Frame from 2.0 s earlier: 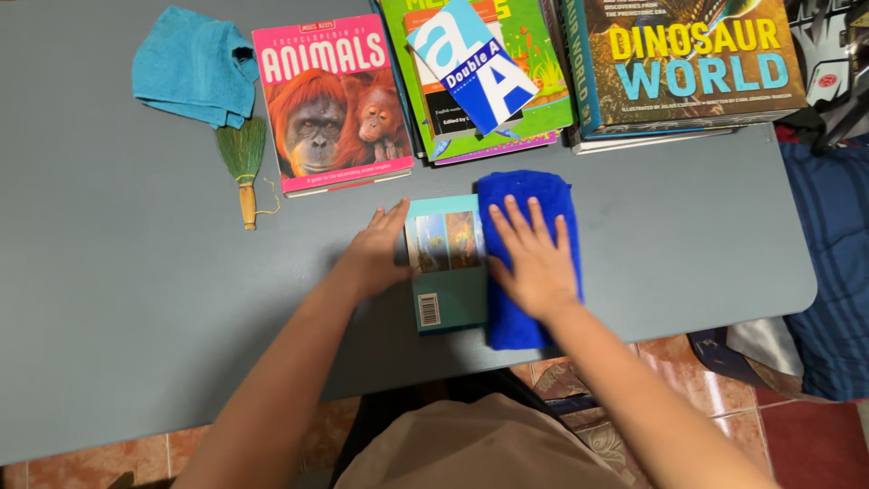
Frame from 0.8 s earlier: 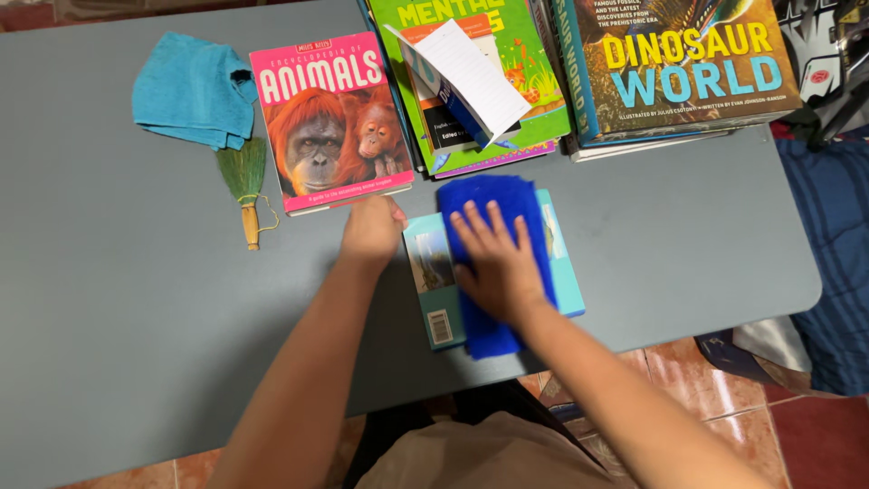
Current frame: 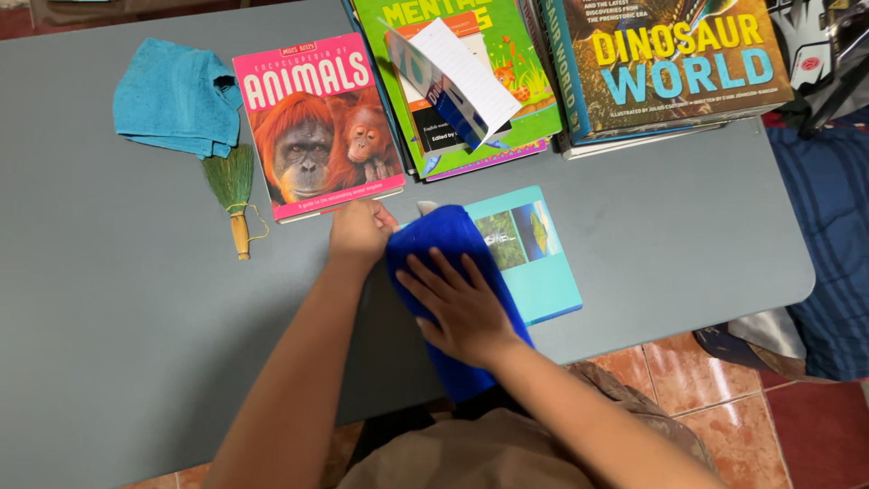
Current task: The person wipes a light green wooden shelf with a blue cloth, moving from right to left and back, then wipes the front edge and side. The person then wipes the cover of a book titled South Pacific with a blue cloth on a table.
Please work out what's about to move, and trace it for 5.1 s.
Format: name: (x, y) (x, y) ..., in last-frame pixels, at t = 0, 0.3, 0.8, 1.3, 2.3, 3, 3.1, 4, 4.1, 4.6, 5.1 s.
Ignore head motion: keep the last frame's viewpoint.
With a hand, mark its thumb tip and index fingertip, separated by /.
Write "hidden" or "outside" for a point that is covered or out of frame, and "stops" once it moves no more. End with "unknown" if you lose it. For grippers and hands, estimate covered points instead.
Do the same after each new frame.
South Pacific book: (486, 268) (481, 270) (491, 269) (492, 268) (481, 266) (495, 264) (486, 262) (508, 263) (509, 265) (511, 274) (497, 247)
royal blue cloth: (458, 299) (537, 251) (474, 281) (471, 289) (560, 301) (595, 258) (571, 237) (596, 244) (594, 244) (590, 201) (549, 241)
left hand: (387, 227)/(390, 225) (395, 238)/(400, 223) (414, 270)/(407, 203) (416, 286)/(400, 197) (448, 342)/(459, 288) (460, 282)/(438, 256) (470, 283)/(448, 260) (484, 290)/(458, 267) (475, 299)/(461, 270) (525, 275)/(498, 245) (500, 259)/(487, 238)
right hand: (422, 321)/(404, 271) (499, 248)/(506, 196) (437, 300)/(419, 249) (433, 301)/(418, 252) (531, 340)/(511, 276) (560, 282)/(557, 229) (542, 264)/(530, 230) (609, 195)/(604, 209) (605, 191)/(600, 207) (583, 210)/(587, 180) (500, 270)/(518, 211)

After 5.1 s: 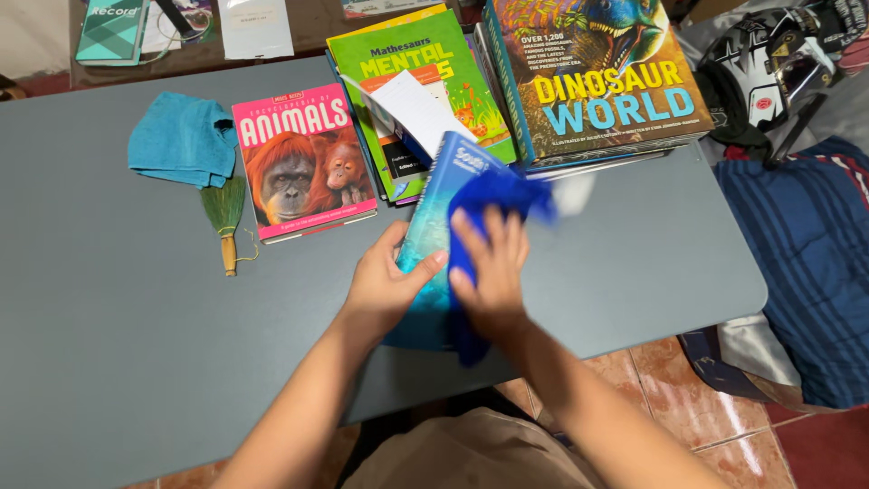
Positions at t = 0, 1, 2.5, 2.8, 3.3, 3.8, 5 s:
South Pacific book: (441, 247) (424, 283) (425, 278) (406, 262) (403, 291) (392, 307) (265, 359)
royal blue cloth: (492, 244) (419, 228) (530, 234) (523, 264) (503, 271) (509, 326) (403, 307)
left hand: (441, 256)/(434, 241) (421, 261)/(409, 227) (414, 241)/(394, 222) (338, 226)/(325, 219) (336, 247)/(344, 231) (396, 230)/(373, 214) (358, 375)/(342, 328)
right hand: (450, 272)/(463, 219) (425, 279)/(401, 235) (542, 241)/(527, 230) (522, 268)/(501, 254) (517, 228)/(478, 234) (531, 274)/(512, 302) (413, 297)/(406, 295)

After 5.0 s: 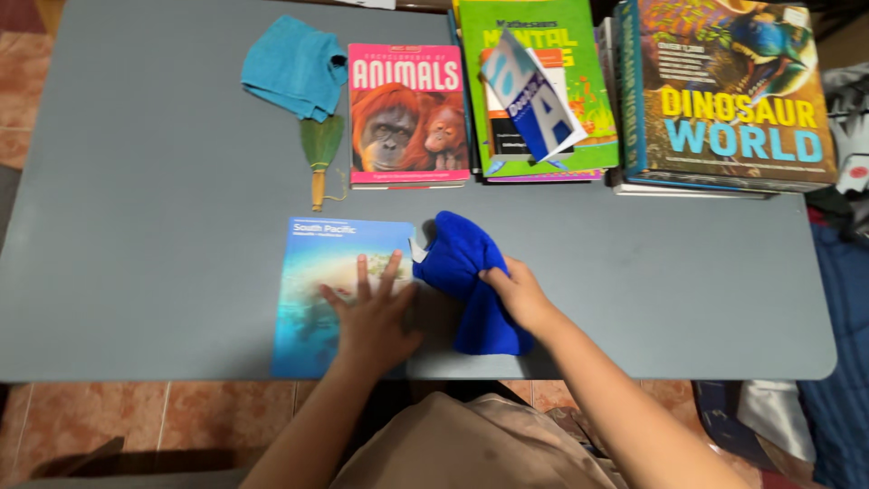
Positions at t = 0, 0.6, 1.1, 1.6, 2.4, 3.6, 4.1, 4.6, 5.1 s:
South Pacific book: (344, 297) (199, 262) (166, 229) stops
royal blue cloth: (470, 283) (369, 265) (356, 251) (445, 252) (447, 257) (444, 259) (444, 259) (445, 255) (462, 252)
turquoise cloth: (293, 68) (293, 68) (293, 68) (293, 68) (299, 68) (280, 130) (239, 77) (229, 43) (232, 45)
small green hand broom: (320, 159) (320, 159) (320, 159) (320, 159) (320, 159) hidden (294, 100) (282, 84) (281, 81)
left hand: (416, 337)/(411, 288) (275, 297)/(280, 254) (242, 261)/(246, 223) (336, 198)/(341, 181) (291, 105)/(253, 84) (348, 200)/(342, 156) (320, 135)/(284, 81) (300, 117)/(278, 60) (397, 141)/(343, 103)
right hand: (483, 275)/(475, 272) (376, 266)/(359, 239) (362, 247)/(351, 221) (457, 243)/(450, 231) (448, 245)/(444, 225) (450, 241)/(453, 223) (449, 241)/(453, 224) (447, 237)/(451, 220) (470, 236)/(470, 219)

